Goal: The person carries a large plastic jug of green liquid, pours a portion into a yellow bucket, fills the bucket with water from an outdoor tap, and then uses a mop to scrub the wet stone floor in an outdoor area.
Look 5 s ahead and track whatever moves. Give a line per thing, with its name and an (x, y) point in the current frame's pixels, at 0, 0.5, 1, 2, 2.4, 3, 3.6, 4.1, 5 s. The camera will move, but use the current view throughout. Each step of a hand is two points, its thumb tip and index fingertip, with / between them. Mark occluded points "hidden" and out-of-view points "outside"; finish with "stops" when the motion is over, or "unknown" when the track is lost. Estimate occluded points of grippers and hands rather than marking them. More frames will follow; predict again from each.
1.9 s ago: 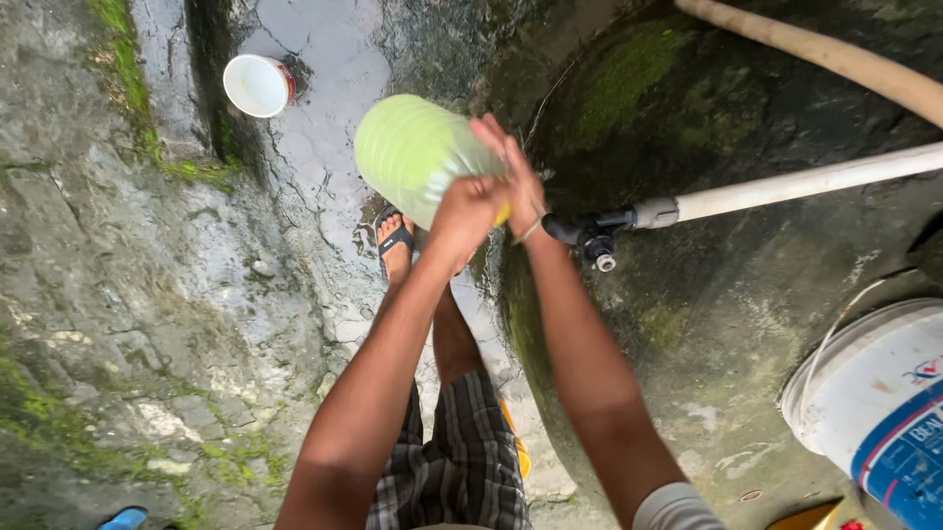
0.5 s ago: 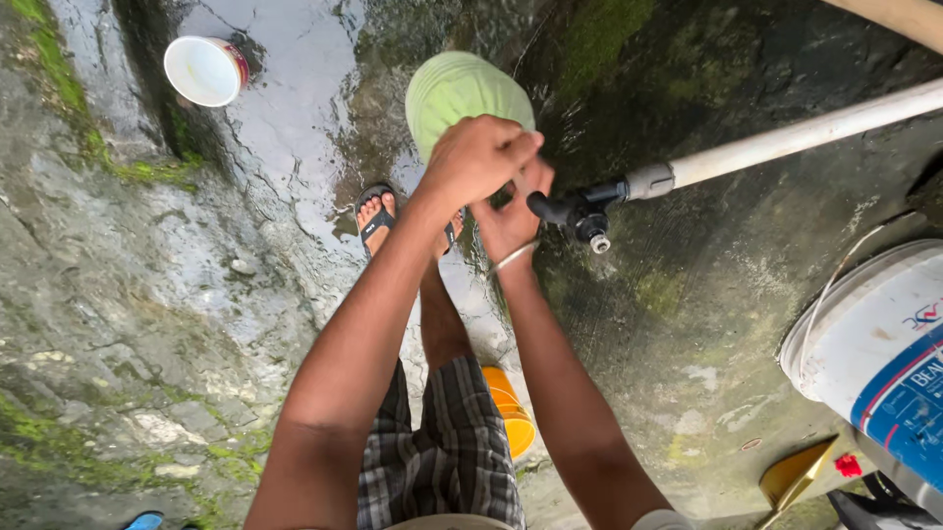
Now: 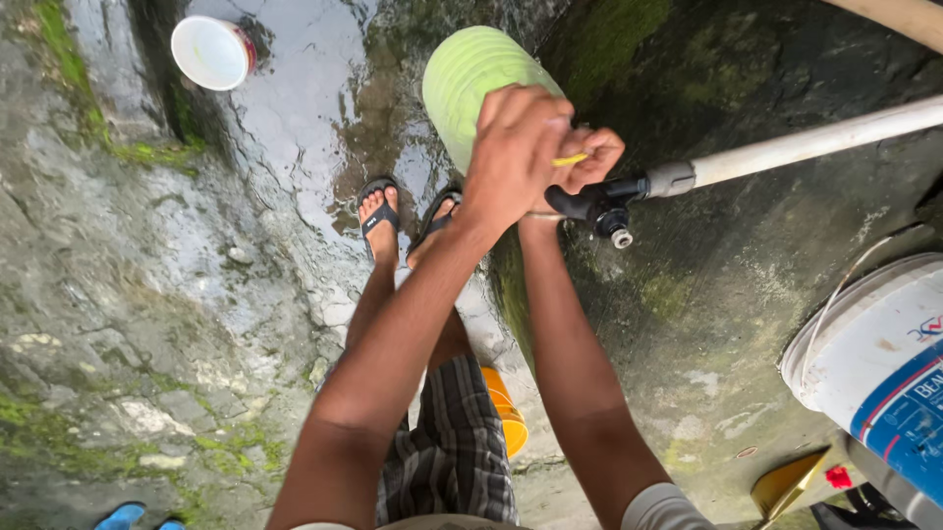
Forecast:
large plastic jug of green liquid with yellow cap: (486, 103) (472, 137) (476, 133) (468, 105) (467, 104) (495, 119) (466, 116) (502, 108) (525, 68)
left hand: (565, 127)/(561, 122) (484, 145)/(495, 124) (484, 153)/(497, 125) (552, 142)/(550, 147) (475, 132)/(479, 160) (498, 141)/(486, 162) (524, 181)/(529, 169) (519, 139)/(529, 106) (510, 115)/(512, 66)
right hand: (567, 129)/(592, 121) (600, 133)/(590, 130) (578, 104)/(573, 103) (538, 147)/(532, 132) (535, 158)/(495, 137) (546, 149)/(554, 135) (534, 153)/(528, 150) (607, 138)/(577, 137) (637, 105)/(596, 111)

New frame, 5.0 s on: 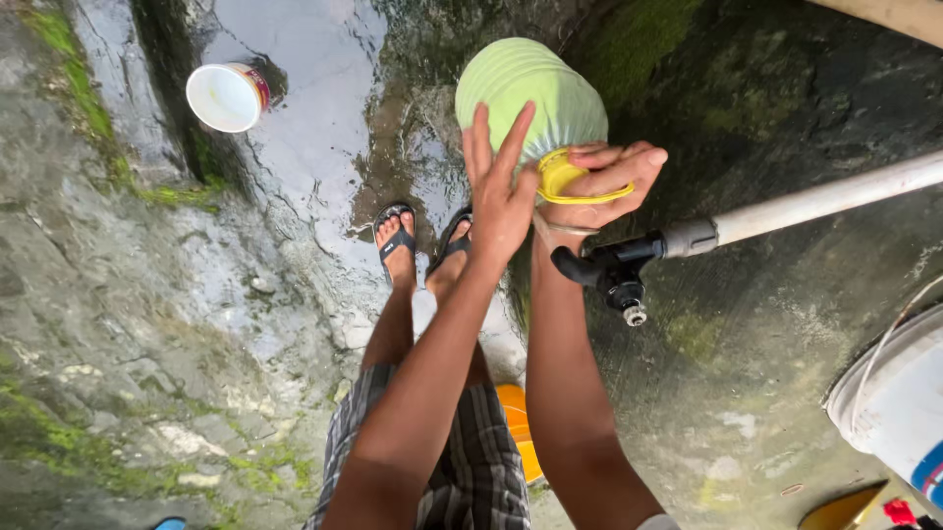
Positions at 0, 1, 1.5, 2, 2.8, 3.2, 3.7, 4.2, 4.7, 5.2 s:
large plastic jug of green liquid with yellow cap: (532, 112) (528, 131) (527, 117) (527, 124) (451, 126) (465, 128) (473, 145) (542, 162) (526, 166) (438, 145)
left hand: (519, 156)/(518, 108) (519, 171)/(507, 133) (524, 164)/(523, 118) (513, 169)/(516, 114) (503, 117)/(488, 165) (547, 147)/(520, 175) (573, 194)/(553, 186) (484, 221)/(476, 270) (432, 215)/(447, 260) (517, 194)/(505, 188)
right hand: (654, 150)/(609, 155) (651, 192)/(642, 184) (645, 206)/(618, 195) (638, 206)/(609, 201) (508, 178)/(520, 142) (535, 151)/(513, 167) (533, 187)/(502, 206) (547, 176)/(516, 179) (554, 169)/(523, 157) (517, 185)/(505, 161)

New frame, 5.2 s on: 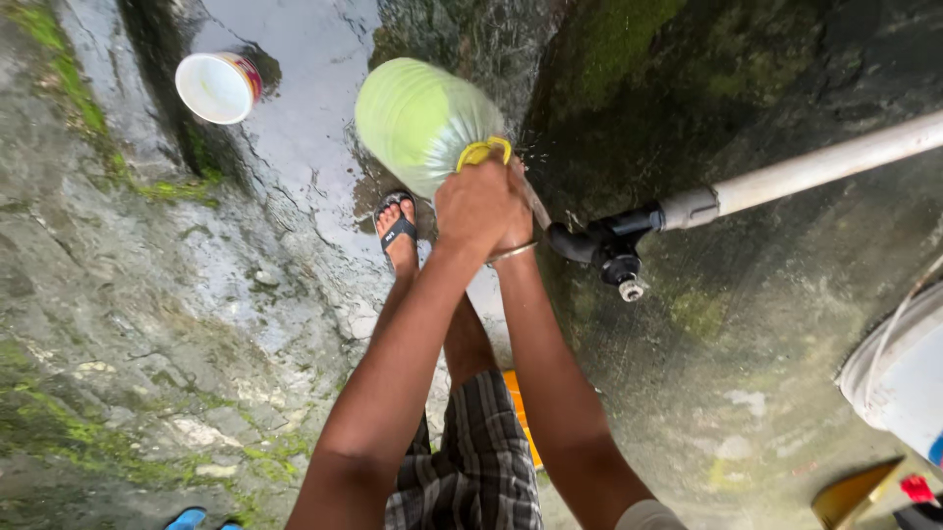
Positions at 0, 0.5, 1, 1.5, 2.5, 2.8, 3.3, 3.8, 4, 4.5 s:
large plastic jug of green liquid with yellow cap: (430, 127) (488, 118) (512, 141) (501, 158) (525, 102) (496, 118) (491, 135) (482, 150) (499, 127) (535, 121)
left hand: (512, 174)/(499, 169) (540, 208)/(564, 171) (545, 146)/(555, 121) (504, 106)/(510, 100) (524, 112)/(502, 86) (555, 161)/(551, 113) (515, 186)/(531, 128) (380, 111)/(427, 111) (406, 129)/(435, 129) (505, 200)/(440, 123)
right hand: (513, 166)/(502, 142) (584, 161)/(541, 153) (635, 158)/(595, 176) (558, 159)/(529, 173) (605, 151)/(572, 162) (575, 152)/(576, 135) (570, 153)/(566, 154) (602, 149)/(600, 139) (642, 118)/(656, 88) (679, 101)/(654, 101)

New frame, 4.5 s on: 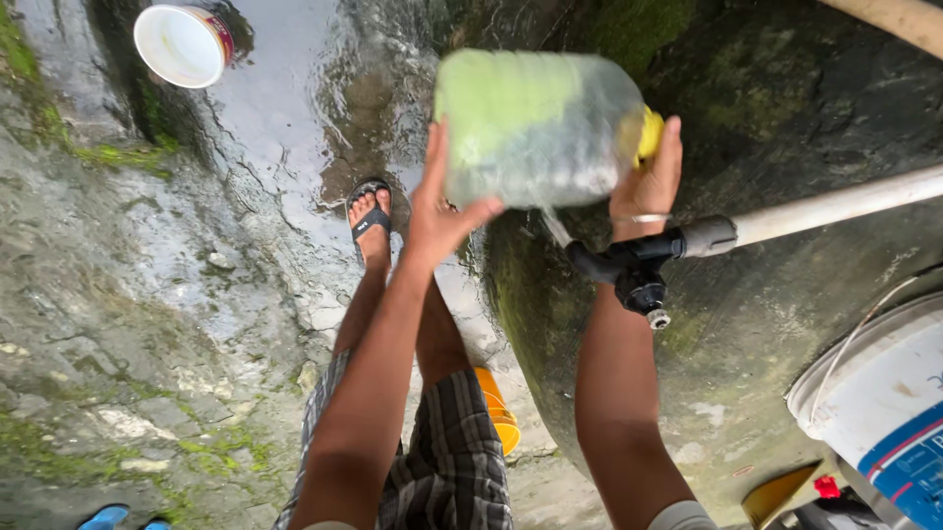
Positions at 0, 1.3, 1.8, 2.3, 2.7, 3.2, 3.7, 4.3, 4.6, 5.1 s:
large plastic jug of green liquid with yellow cap: (539, 130) (461, 142) (461, 131) (460, 130) (498, 129) (493, 142) (470, 147) (526, 283) (685, 473) (814, 509)
left hand: (504, 207)/(445, 121) (365, 151)/(376, 136) (374, 150)/(367, 130) (385, 142)/(373, 116) (515, 155)/(504, 111) (539, 204)/(535, 219) (664, 295)/(609, 304) (559, 261)/(554, 239) (440, 346)/(435, 300) (540, 443)/(511, 424)
right hand: (676, 127)/(651, 123) (537, 151)/(571, 128) (553, 155)/(577, 119) (534, 150)/(566, 136) (544, 168)/(567, 173) (500, 154)/(515, 142) (473, 152)/(504, 137) (538, 318)/(568, 313) outside outside

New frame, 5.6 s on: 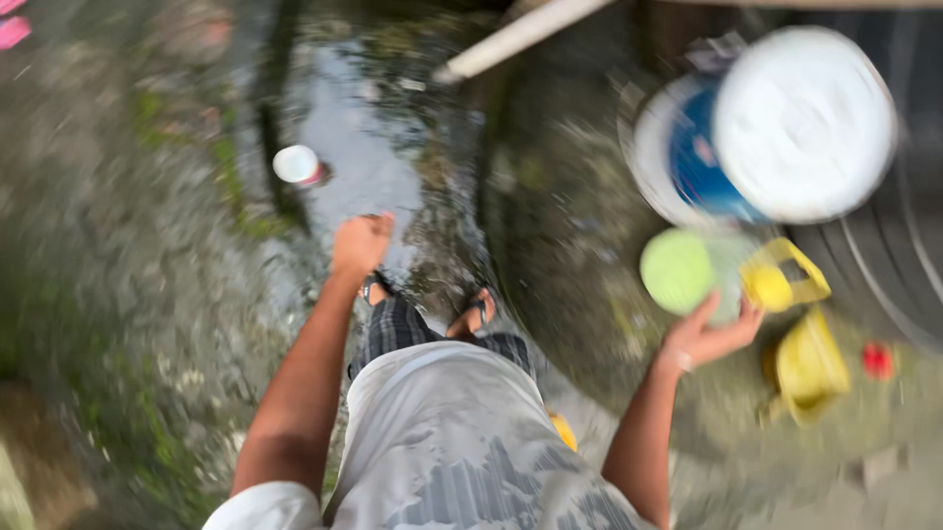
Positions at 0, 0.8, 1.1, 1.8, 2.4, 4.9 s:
left hand: (389, 215)/(380, 237) (215, 246)/(220, 250) (189, 162)/(194, 168) outside outside outside
right hand: (711, 297)/(750, 303) (433, 193)/(434, 196) (348, 58)/(355, 69) outside outside unknown

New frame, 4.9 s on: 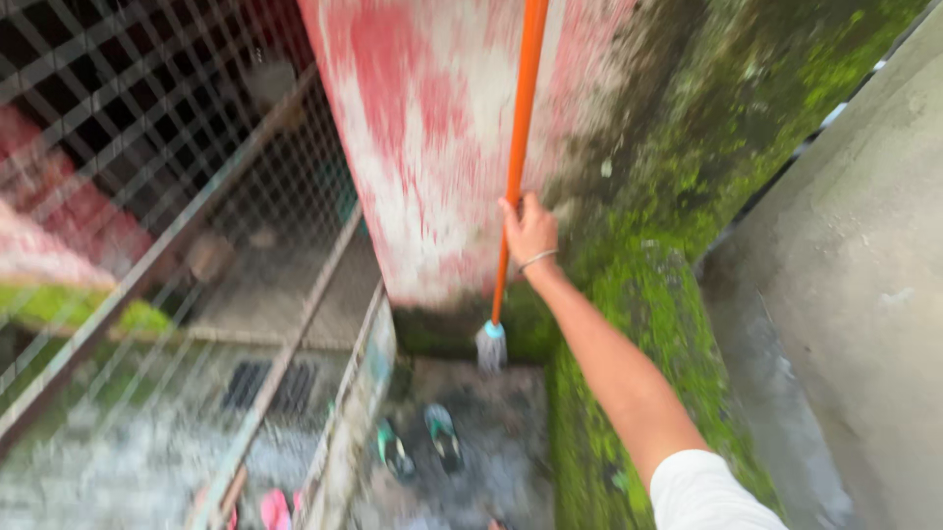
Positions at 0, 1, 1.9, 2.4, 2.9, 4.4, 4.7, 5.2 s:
mop with long orange handle: (517, 162) outside outside outside outside outside outside hidden
left hand: outside/(452, 522) outside outside outside outside outside outside outside
right hand: (503, 202)/(516, 199) outside outside outside outside outside outside unknown

